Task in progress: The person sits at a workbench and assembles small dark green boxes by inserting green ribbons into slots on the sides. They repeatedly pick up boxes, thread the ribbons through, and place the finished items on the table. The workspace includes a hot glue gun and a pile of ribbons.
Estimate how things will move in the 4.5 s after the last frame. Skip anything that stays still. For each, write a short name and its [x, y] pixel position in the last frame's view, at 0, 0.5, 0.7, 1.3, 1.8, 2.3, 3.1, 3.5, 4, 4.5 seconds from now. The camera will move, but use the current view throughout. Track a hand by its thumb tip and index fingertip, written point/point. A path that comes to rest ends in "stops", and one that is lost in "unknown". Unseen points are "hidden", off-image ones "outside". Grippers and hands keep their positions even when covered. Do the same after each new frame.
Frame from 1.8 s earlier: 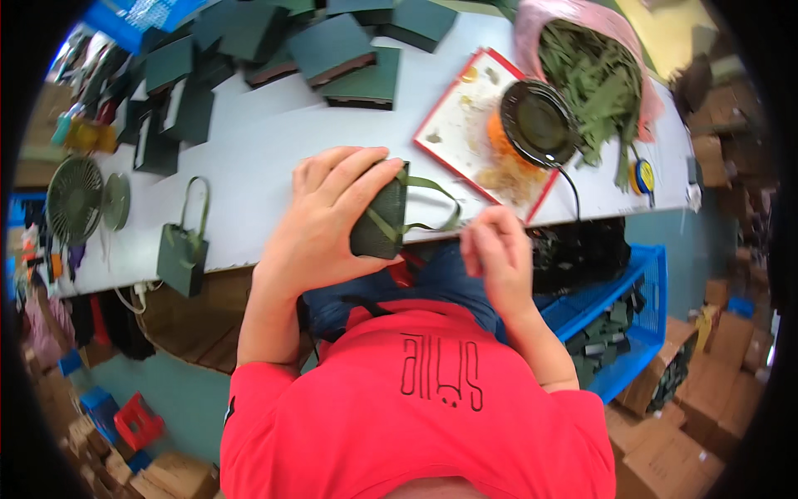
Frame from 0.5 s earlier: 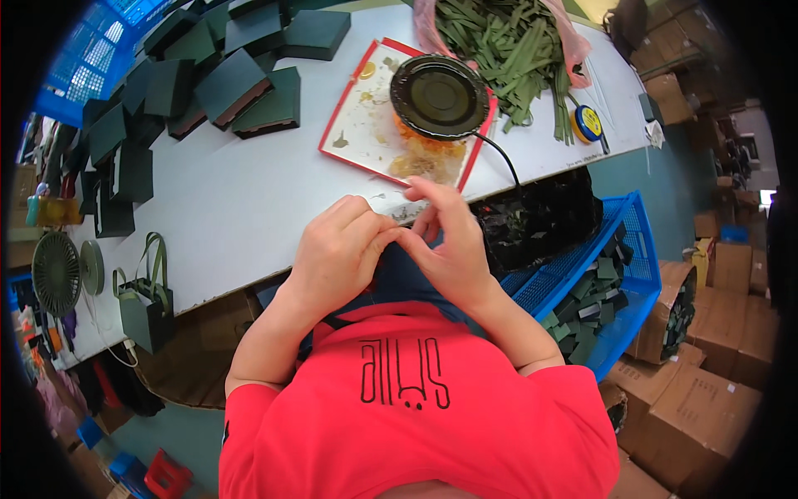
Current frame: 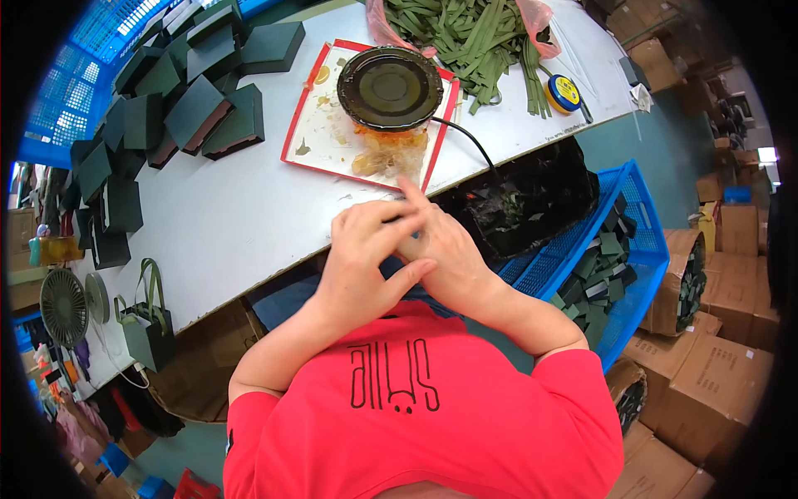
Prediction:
dark green box: [197, 115] [197, 115] [197, 115] [197, 115] [204, 126] [216, 236] [264, 213] stops
left hand: [428, 260]/[418, 227] [408, 197]/[401, 200] [409, 202]/[392, 218] [315, 199]/[317, 184] [210, 137]/[205, 99] [234, 248]/[202, 206] [286, 241]/[237, 181] [288, 241]/[237, 182] unknown
right hand: [405, 244]/[392, 222] [459, 275]/[446, 254] [573, 218]/[562, 209] [645, 186]/[638, 181] [544, 123]/[539, 112] [513, 73]/[507, 58] [481, 50]/[478, 46] [482, 54]/[483, 49] [481, 71]/[480, 64] [498, 58]/[503, 60]

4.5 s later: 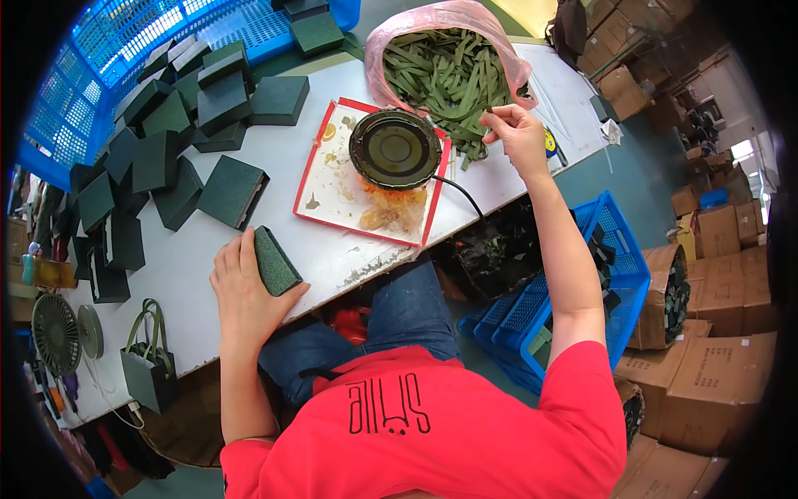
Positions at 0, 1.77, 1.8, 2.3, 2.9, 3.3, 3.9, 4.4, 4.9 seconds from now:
green ribbon: hidden hidden hidden hidden [495, 107] [508, 73] [464, 207] [430, 201] [434, 205]
right hand: [484, 116]/[488, 117] [478, 145]/[479, 140] [482, 139]/[483, 135] [475, 114]/[480, 114] [487, 91]/[486, 86] [507, 59]/[505, 57] [462, 204]/[458, 210] [429, 183]/[426, 198] [438, 197]/[436, 209]

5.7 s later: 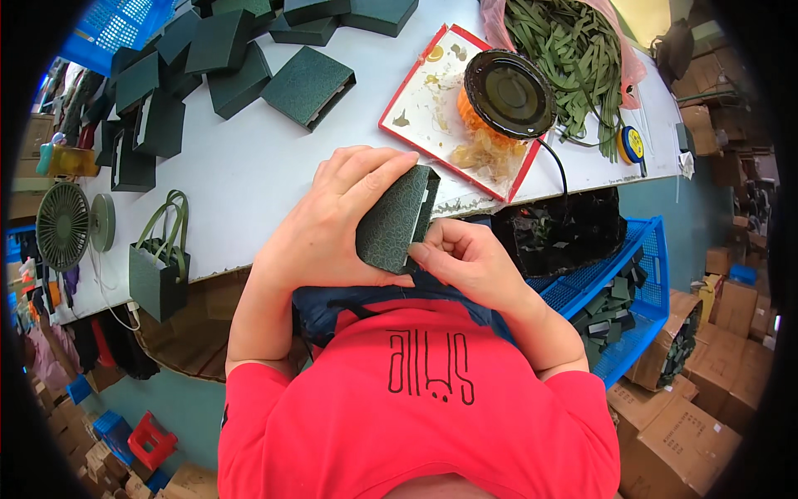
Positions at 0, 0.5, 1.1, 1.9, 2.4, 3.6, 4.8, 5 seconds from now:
dark green box: [395, 221] [399, 222] [386, 214] [368, 217] [377, 218] [401, 237] [366, 210] [307, 179]
green ribbon: [418, 252] [420, 252] [455, 232] [472, 222] [471, 208] [453, 281] [441, 224] [385, 146]
left hand: [400, 272]/[412, 159] [401, 261]/[413, 162] [403, 265]/[388, 156] [375, 267]/[369, 164] [383, 267]/[379, 162] [406, 285]/[418, 175] [377, 257]/[370, 156] [325, 212]/[304, 138]
right hand: [413, 253]/[429, 266] [423, 249]/[425, 254] [495, 217]/[474, 197] [544, 158]/[531, 160] [535, 142]/[527, 149] [436, 212]/[443, 221] [516, 187]/[509, 180] [556, 172]/[557, 167]

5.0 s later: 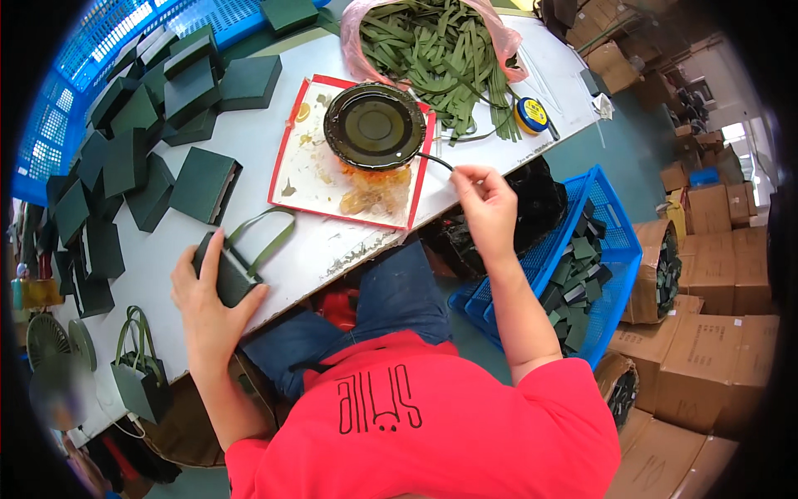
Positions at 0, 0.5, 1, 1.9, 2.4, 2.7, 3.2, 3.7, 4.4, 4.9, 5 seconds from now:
dark green box: [228, 269] [225, 269] [232, 278] [233, 280] [245, 278] [245, 278] [246, 277] [290, 293] [306, 302] [281, 282] [288, 283]
green ribbon: [284, 217] [195, 241] [209, 257] [236, 286] [249, 284] [249, 284] [243, 286] [286, 297] [307, 307] [278, 289] [285, 291]
green ribbon: hidden hidden [477, 119] [502, 110] [418, 184] [411, 185] [412, 196] [318, 313] [334, 312] [312, 298] [326, 298]
left hand: [254, 293]/[213, 235] [193, 284]/[187, 294] [255, 312]/[240, 263] [256, 313]/[220, 242] [269, 313]/[236, 241] [273, 312]/[237, 241] [282, 310]/[230, 236] [320, 334]/[286, 237] [331, 339]/[305, 250] [315, 319]/[270, 231] [323, 321]/[276, 229]
right hand: [454, 177]/[455, 172] [459, 138]/[460, 131] [475, 120]/[475, 121] [498, 103]/[495, 93] [423, 169]/[417, 175] [414, 162]/[409, 171] [413, 191]/[414, 200] [320, 311]/[335, 315] [324, 317]/[350, 327] [342, 334]/[340, 346] [342, 325]/[320, 326]

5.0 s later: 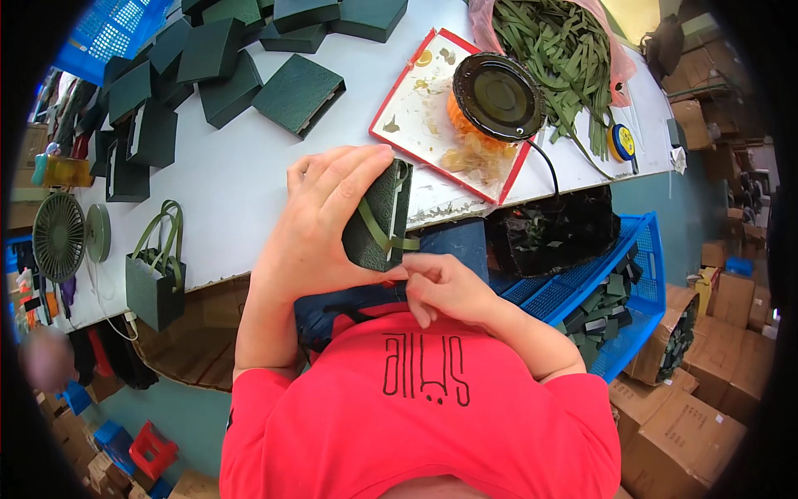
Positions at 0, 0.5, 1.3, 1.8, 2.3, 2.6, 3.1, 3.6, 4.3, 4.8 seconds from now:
dark green box: [378, 216] [356, 223] [362, 225] [366, 227] [372, 229] [379, 227] [383, 224] [390, 238] [397, 251] [387, 237]
green ribbon: [372, 223] [344, 232] [350, 234] [354, 237] [360, 238] [368, 237] [372, 234] [383, 244] [396, 257] [378, 241]
green ribbon: [407, 245] [464, 224] [459, 215] [471, 200] [475, 206] [469, 205] [458, 209] [414, 267] [415, 275] [437, 247]
left hand: [396, 267]/[390, 155] [369, 277]/[355, 173] [368, 280]/[361, 175] [372, 282]/[367, 177] [380, 284]/[376, 179] [382, 283]/[383, 176] [392, 282]/[388, 174] [401, 291]/[412, 180] [397, 297]/[426, 199] [393, 291]/[404, 178]
right hand: [408, 277]/[383, 272] [533, 203]/[514, 189] [541, 181]/[515, 165] [532, 203]/[527, 158] [530, 164]/[516, 163] [525, 147]/[514, 154] [526, 150]/[522, 162] [429, 221]/[433, 233] [420, 223]/[430, 236] [452, 201]/[435, 209]

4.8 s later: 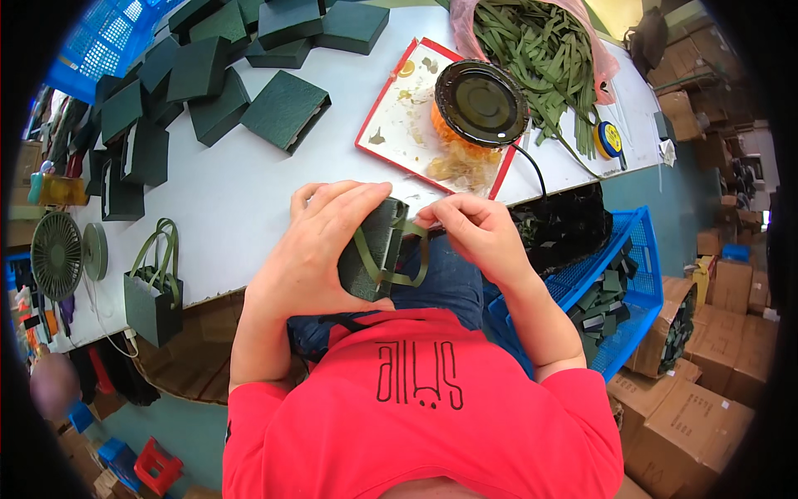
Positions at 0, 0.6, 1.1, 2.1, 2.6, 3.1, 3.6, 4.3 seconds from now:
dark green box: [373, 249] [253, 220] [133, 289] [127, 322] stops
dark green box: [286, 111] [286, 111] [286, 111] [292, 149] [288, 172] [420, 274] [331, 201] [332, 202]
green ribbon: [365, 253] [239, 231] [135, 256] stops
green ribbon: [423, 256] [319, 199] [135, 247] [156, 237] stops
green ribbon: [577, 160] [568, 142] [564, 135] [542, 187] [492, 221] [457, 220] [493, 191] [492, 186]
left hand: [384, 301]/[387, 190] [297, 257]/[247, 178] [167, 269]/[113, 254] [298, 181]/[300, 104] [280, 218]/[271, 134] [404, 348]/[448, 209] [339, 241]/[326, 154] [334, 240]/[321, 156]
right hand: [437, 209]/[421, 217] [567, 148]/[571, 143] [558, 127]/[564, 121] [561, 170]/[550, 155] [528, 195]/[508, 176] [468, 222]/[458, 208] [503, 177]/[496, 178] [501, 147]/[500, 161]

